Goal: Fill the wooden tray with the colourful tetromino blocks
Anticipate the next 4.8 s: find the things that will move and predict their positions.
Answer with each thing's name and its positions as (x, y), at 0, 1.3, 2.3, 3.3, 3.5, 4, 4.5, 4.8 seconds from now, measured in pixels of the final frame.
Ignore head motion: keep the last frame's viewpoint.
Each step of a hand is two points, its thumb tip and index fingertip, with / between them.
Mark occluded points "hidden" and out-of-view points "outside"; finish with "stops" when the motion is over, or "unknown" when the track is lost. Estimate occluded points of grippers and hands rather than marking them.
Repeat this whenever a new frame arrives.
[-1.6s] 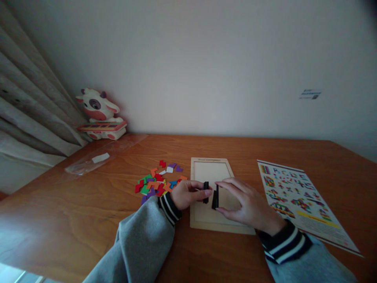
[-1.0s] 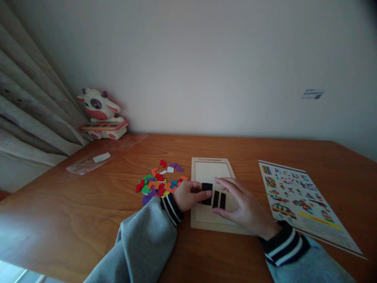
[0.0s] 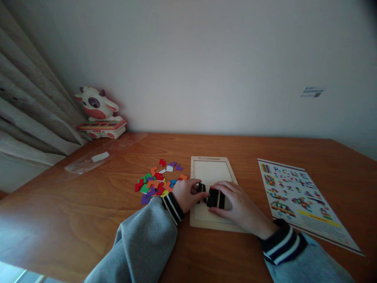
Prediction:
black puzzle block: (201, 192) (208, 195) (210, 207) (213, 211) stops
black puzzle block: (216, 199) (218, 198) (222, 206) (225, 212) stops
left hand: (208, 195)/(202, 182) (208, 206)/(207, 188) (216, 222)/(218, 202) (215, 226)/(218, 210) (216, 226)/(218, 210) (209, 202)/(212, 197) (178, 185)/(178, 177) (183, 188)/(187, 179)
right hand: (211, 208)/(211, 189) (224, 208)/(218, 189) (223, 213)/(218, 197) (221, 216)/(219, 203) (221, 217)/(219, 202) (224, 194)/(222, 192) (230, 184)/(228, 183) (228, 187)/(225, 186)

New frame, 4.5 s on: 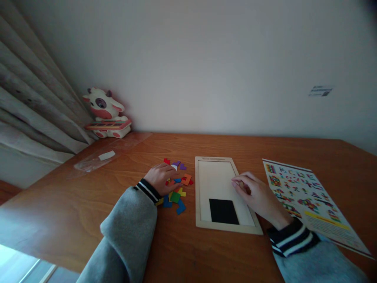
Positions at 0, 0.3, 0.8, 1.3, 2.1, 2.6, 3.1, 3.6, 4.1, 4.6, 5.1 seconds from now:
orange puzzle block: (187, 179) (185, 181) (198, 186) (217, 193) (204, 207) (204, 196) (214, 196) (225, 181) (238, 180) (243, 197) (242, 205)
orange puzzle block: (158, 182) (158, 182) (158, 182) (158, 182) (158, 182) (158, 182) (158, 182) hidden hidden hidden (211, 202)
left hand: (182, 184)/(182, 175) (187, 187)/(191, 178) (196, 181)/(198, 180) (211, 196)/(212, 194) (208, 219)/(210, 204) (203, 200)/(206, 197) (210, 200)/(213, 197) (171, 183)/(177, 175) (157, 182)/(162, 179) (189, 183)/(195, 178) (212, 212)/(212, 203)
right hand: (234, 183)/(231, 182) (231, 186)/(229, 185) (231, 186)/(227, 185) (220, 196)/(215, 193) (219, 199)/(217, 197) (220, 198)/(216, 197) (218, 202)/(215, 197) (226, 188)/(224, 180) (238, 186)/(236, 173) (241, 194)/(237, 189) (238, 202)/(236, 199)

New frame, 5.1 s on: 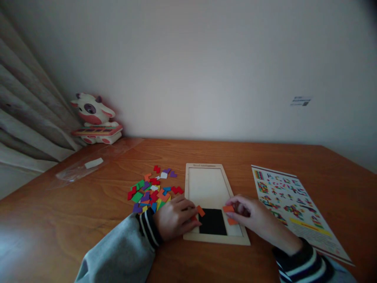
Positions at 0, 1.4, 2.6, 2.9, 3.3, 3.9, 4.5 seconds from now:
orange puzzle block: (230, 215) (235, 227) stops
orange puzzle block: (200, 212) (195, 228) stops
left hand: (200, 224)/(200, 213) (191, 228)/(200, 219) (196, 247)/(203, 229) (196, 249)/(204, 230) (195, 244)/(204, 230) (192, 237)/(197, 231) (192, 234)/(198, 227)
right hand: (226, 211)/(225, 208) (231, 224)/(231, 220) (226, 229)/(222, 211) stops

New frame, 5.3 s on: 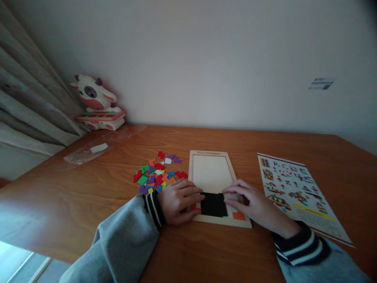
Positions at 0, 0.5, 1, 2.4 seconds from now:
black puzzle block: (207, 204) (205, 205) (205, 205) (210, 193)
left hand: (197, 212)/(206, 199) (199, 212)/(204, 202) (212, 240)/(212, 230) (213, 215)/(214, 192)
right hand: (226, 199)/(222, 194) (227, 197)/(222, 193) (226, 196)/(223, 194) (217, 201)/(212, 187)

